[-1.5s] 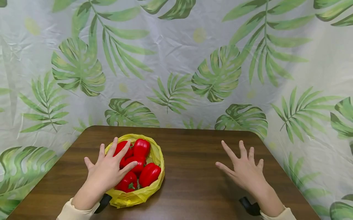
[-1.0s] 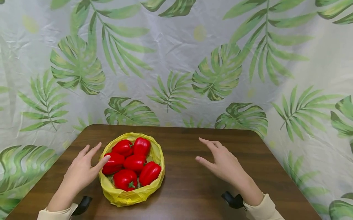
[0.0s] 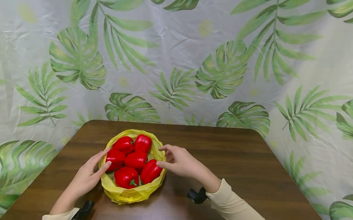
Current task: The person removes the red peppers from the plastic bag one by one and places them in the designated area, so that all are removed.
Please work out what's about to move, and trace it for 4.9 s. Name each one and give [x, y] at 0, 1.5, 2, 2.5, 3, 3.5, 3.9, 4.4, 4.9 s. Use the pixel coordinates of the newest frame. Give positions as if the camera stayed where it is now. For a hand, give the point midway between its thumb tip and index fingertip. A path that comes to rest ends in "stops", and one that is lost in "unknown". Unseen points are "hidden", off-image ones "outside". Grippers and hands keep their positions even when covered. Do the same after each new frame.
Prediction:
red bell pepper: [151, 172] [151, 172] [159, 170] stops
right hand: [160, 156] [157, 162] [160, 164] [159, 164] [160, 166] [159, 166] [159, 167] [160, 164] [161, 165]

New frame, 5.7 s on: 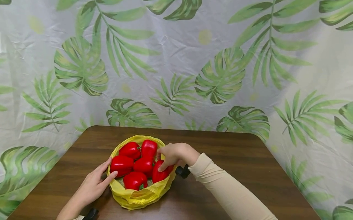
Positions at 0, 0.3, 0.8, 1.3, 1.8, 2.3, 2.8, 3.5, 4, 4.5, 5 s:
red bell pepper: [162, 172] [162, 170] [162, 167] [171, 159] [185, 154] [193, 154] [196, 156] [196, 155] [195, 153] stops
right hand: [162, 166] [162, 164] [163, 159] [171, 152] [186, 147] [194, 147] [196, 150] [195, 148] [194, 146] [194, 145] [189, 139]

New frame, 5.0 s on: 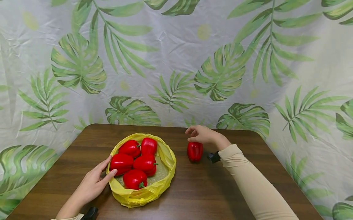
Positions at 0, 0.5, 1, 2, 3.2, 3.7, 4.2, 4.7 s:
right hand: [189, 137] [175, 137] [161, 145] [151, 158] [147, 161] [147, 161] [149, 160] [150, 159]

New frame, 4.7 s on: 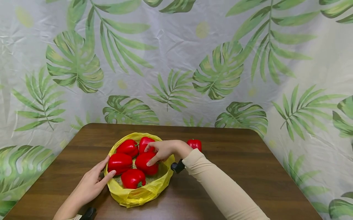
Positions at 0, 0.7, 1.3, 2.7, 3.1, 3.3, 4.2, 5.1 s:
red bell pepper: [147, 163] [152, 154] [162, 152] [186, 141] [192, 139] [194, 138] [206, 137] [212, 145]
right hand: [149, 158] [156, 150] [165, 147] [189, 137] [196, 135] [198, 135] [210, 132] [215, 141]

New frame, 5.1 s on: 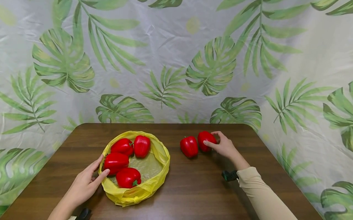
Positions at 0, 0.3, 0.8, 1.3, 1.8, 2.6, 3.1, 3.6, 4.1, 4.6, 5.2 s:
red bell pepper: [207, 141] [206, 143] [205, 146] stops
right hand: [210, 138] [209, 139] [207, 142] [207, 144] [207, 143] [207, 135] [199, 126] [181, 125] [165, 124] [154, 128] [144, 132]

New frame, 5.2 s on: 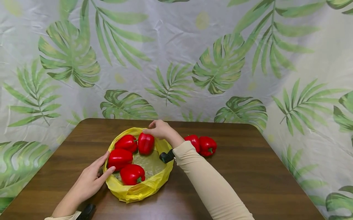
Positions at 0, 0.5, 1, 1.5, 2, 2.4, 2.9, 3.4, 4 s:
red bell pepper: [146, 144] [146, 144] [145, 145] [145, 146] [145, 149] [145, 152] [145, 156] stops
right hand: [149, 129] [148, 134] [147, 135] [147, 136] [146, 140] [145, 144] [145, 147] [146, 147] [145, 152]

